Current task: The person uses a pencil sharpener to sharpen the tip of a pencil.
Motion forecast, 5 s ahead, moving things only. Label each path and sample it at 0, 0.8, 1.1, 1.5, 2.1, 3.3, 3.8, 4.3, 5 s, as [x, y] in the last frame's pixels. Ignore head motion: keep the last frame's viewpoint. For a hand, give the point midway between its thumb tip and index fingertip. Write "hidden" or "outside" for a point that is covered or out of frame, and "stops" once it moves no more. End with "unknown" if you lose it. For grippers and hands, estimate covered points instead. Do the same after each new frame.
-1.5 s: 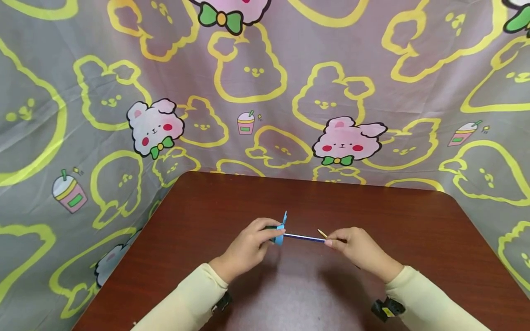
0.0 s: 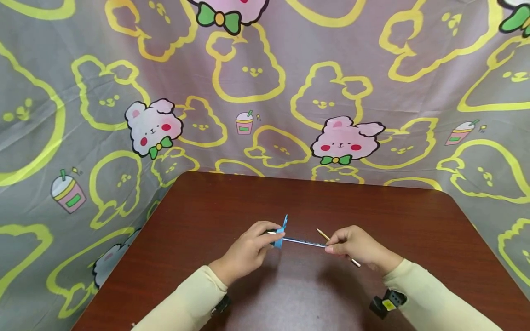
right hand: [325, 251] [322, 251] [319, 236] [324, 254] [320, 239] [326, 256] [321, 239] stops

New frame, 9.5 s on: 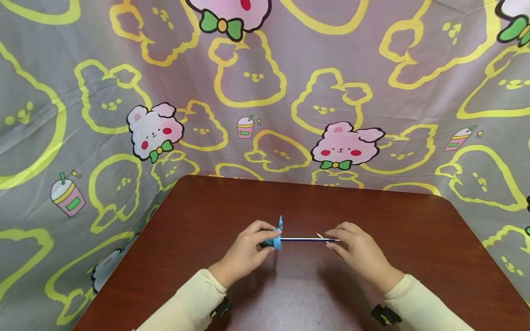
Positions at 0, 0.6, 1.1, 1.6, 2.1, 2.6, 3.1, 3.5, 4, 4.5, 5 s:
blue and white striped pencil: [309, 239] [307, 239] [309, 242] [308, 242] [306, 240] [307, 242] [308, 241] [311, 239] [315, 238] [319, 235] [324, 237]
right hand: [326, 242] [327, 244] [326, 244] [324, 247] [324, 244] [326, 246] [328, 245] [333, 245] [336, 246] [339, 246] [340, 250]

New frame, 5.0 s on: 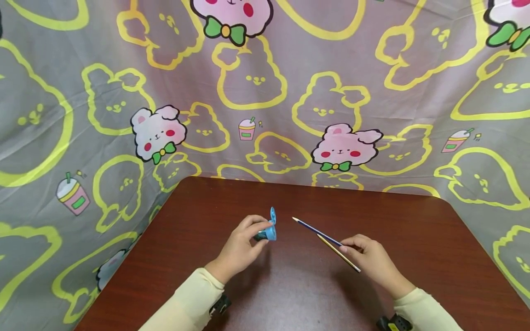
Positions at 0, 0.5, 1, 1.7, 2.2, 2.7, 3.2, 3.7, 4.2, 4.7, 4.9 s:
blue pencil sharpener with flip lid: [267, 234] [267, 234] [268, 235] [268, 235] [269, 236] [269, 237] [272, 240] [274, 241] [279, 243] [280, 247] [279, 247]
blue and white striped pencil: [324, 235] [327, 238] [325, 243] [327, 249] [328, 253] stops
left hand: [271, 234] [270, 234] [271, 235] [271, 234] [271, 236] [273, 238] [274, 240] [277, 241] [283, 243] [283, 247] [283, 248]
right hand: [340, 248] [343, 252] [341, 256] [342, 262] [343, 267] [341, 268] [340, 273] stops

